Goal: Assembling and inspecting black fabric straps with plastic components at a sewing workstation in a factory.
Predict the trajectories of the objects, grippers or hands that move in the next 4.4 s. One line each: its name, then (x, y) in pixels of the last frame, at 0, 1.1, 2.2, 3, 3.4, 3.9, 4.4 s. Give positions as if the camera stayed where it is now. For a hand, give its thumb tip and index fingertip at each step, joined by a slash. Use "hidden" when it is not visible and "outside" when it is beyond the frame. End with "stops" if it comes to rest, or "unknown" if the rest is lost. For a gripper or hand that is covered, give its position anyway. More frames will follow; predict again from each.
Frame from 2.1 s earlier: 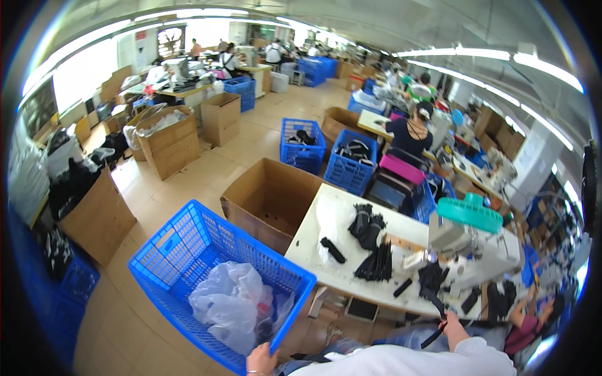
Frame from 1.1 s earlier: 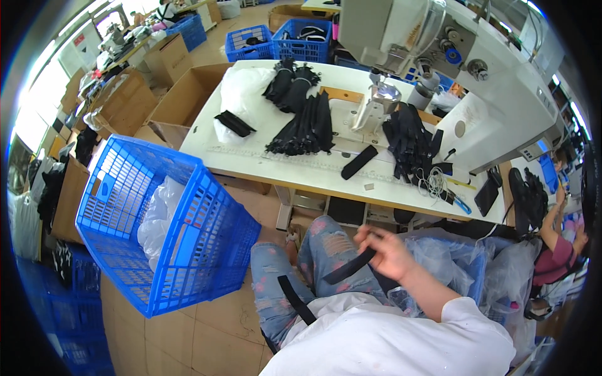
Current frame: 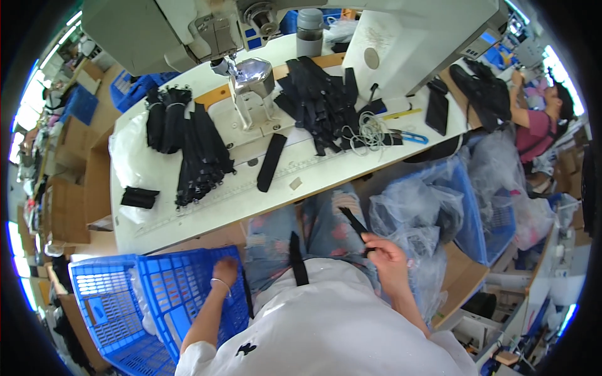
blue plastic crate with plastic bag: (158, 305) (142, 309) stops
black zipper: (357, 226) (262, 177) (203, 132) stops
black zipper: hidden hidden (308, 98) (290, 112) (288, 120) (287, 129) (308, 159)
left hand: (241, 268)/(240, 267) (268, 199)/(263, 215) (263, 184)/(248, 174) (282, 135)/(293, 137) (293, 140)/(301, 144) (290, 140)/(299, 149) (308, 162)/(311, 148)
right hand: (368, 255)/(367, 241) (287, 225)/(281, 223) (296, 99)/(305, 90) (309, 134)/(312, 127) (319, 148)/(322, 120) (323, 144)/(322, 126) (318, 156)/(323, 139)

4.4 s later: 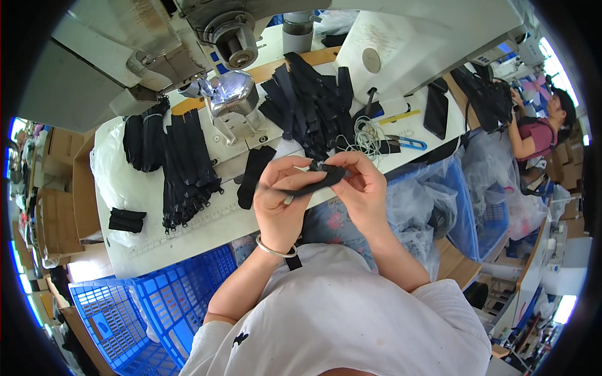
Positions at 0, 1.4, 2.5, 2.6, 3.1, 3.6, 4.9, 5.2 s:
black zipper: (315, 182) (324, 211) (326, 213) stops
left hand: (315, 184)/(318, 173) (321, 194)/(325, 186) (321, 194)/(327, 192) (321, 195)/(326, 192) (318, 197)/(323, 188) (320, 197)/(326, 186) (324, 204)/(329, 190) (325, 201)/(328, 194)
right hand: (326, 180)/(331, 160) (330, 195)/(334, 177) (334, 200)/(337, 183) (333, 202)/(336, 183) (336, 194)/(342, 172) (341, 191)/(343, 184) (342, 202)/(342, 199) (340, 204)/(340, 200)

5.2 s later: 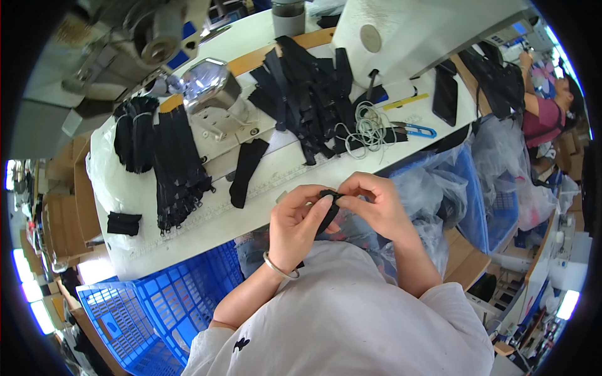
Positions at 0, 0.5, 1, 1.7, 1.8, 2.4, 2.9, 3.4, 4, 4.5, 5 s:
black zipper: (327, 212) (316, 215) (318, 198) (321, 200) (318, 197) (317, 192) (327, 194) (329, 193) (333, 185) (331, 192) (332, 194)
left hand: (323, 198)/(327, 189) (312, 191)/(319, 194) (330, 202)/(326, 203) (330, 206)/(329, 206) (330, 200)/(329, 200) (334, 192)/(329, 178) (330, 188)/(337, 179) (333, 188)/(340, 180) (344, 185)/(346, 174) (345, 184)/(347, 177) (338, 170)/(342, 168)
right hand: (340, 200)/(340, 195) (335, 203)/(341, 191) (345, 191)/(347, 182) (342, 187)/(343, 184) (342, 185)/(341, 180) (345, 196)/(344, 184) (348, 179)/(346, 160) (352, 182)/(349, 161) (359, 176)/(358, 159) (356, 178)/(357, 163) (360, 171)/(361, 158)

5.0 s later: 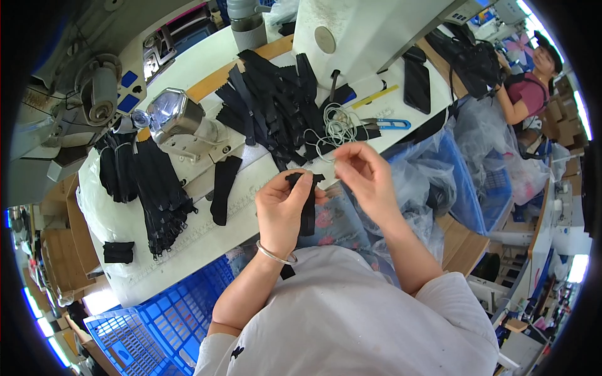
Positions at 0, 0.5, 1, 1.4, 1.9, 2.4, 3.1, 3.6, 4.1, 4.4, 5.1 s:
black zipper: (307, 202) (320, 189) (320, 184) (318, 191) (328, 197) (330, 196) (324, 202) (322, 201) (309, 206) (305, 188) (290, 213)
blue-handled thread snips: (388, 124) (388, 124) (388, 124) (388, 124) (388, 124) (388, 124) (388, 124) (388, 124) (388, 124) (388, 124) (398, 156)
left hand: (310, 177)/(314, 174) (306, 191)/(304, 183) (302, 195)/(296, 185) (299, 195)/(298, 185) (291, 196)/(288, 187) (296, 189)/(304, 201) (303, 195)/(301, 194) (305, 195)/(309, 189) (300, 192)/(304, 181) (310, 190)/(314, 184) (298, 211)/(298, 199)
right hand: (331, 175)/(331, 162) (326, 181)/(329, 180) (312, 188)/(320, 187) (315, 193)/(324, 199) (316, 203)/(324, 204) (320, 202)/(319, 194) (316, 200)/(324, 201) (314, 205)/(317, 197) (312, 200)/(314, 198) (367, 150)/(369, 139) (382, 163)/(380, 144)

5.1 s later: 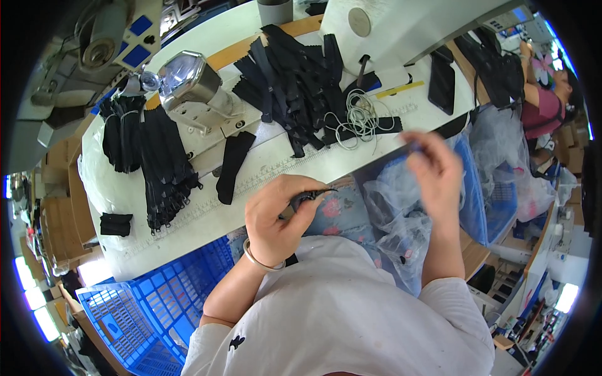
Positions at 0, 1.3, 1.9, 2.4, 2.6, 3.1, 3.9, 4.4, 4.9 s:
black zipper: (303, 199) (298, 205) (300, 201) (302, 202) (304, 202) (307, 202) (299, 211) (301, 213) (312, 212)
blue-handled thread snips: (420, 152) (351, 203) (360, 200) (354, 204) (354, 205) (352, 204) (345, 209) (345, 212) (366, 190)
left hand: (312, 198)/(314, 185) (315, 209)/(298, 192) (311, 205)/(294, 189) (317, 207)/(301, 191) (317, 208)/(302, 191) (322, 211)/(308, 191) (317, 215)/(315, 206) (316, 215)/(315, 209) (318, 214)/(321, 208)
right hand: (404, 158)/(403, 137) (345, 218)/(345, 197) (346, 210)/(341, 201) (343, 214)/(337, 203) (344, 212)/(338, 204) (344, 210)/(337, 205) (340, 225)/(344, 200) (337, 229)/(341, 207) (354, 195)/(353, 188)

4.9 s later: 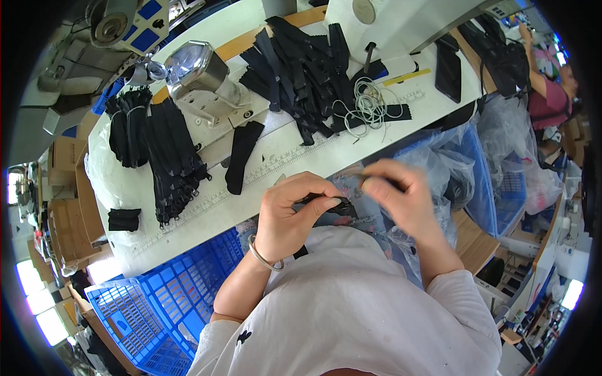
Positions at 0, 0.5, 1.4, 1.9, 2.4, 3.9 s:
black zipper: (182, 133) (182, 133) (182, 133) (182, 133) (205, 174) (226, 157)
black zipper: (325, 201) (283, 198) (290, 155) (296, 151) (262, 167) (237, 159)
blue-handled thread snips: (378, 179) (401, 110) (420, 95) stops
left hand: (330, 203)/(333, 196) (328, 207)/(329, 201) (249, 172)/(237, 166) (245, 167)/(234, 164) (212, 193)/(222, 194) (246, 177)/(252, 177)
right hand: (366, 183)/(365, 177) (397, 113)/(403, 92) (345, 179)/(347, 172) (342, 177)/(341, 171) (297, 194)/(297, 188) (260, 180)/(270, 186)

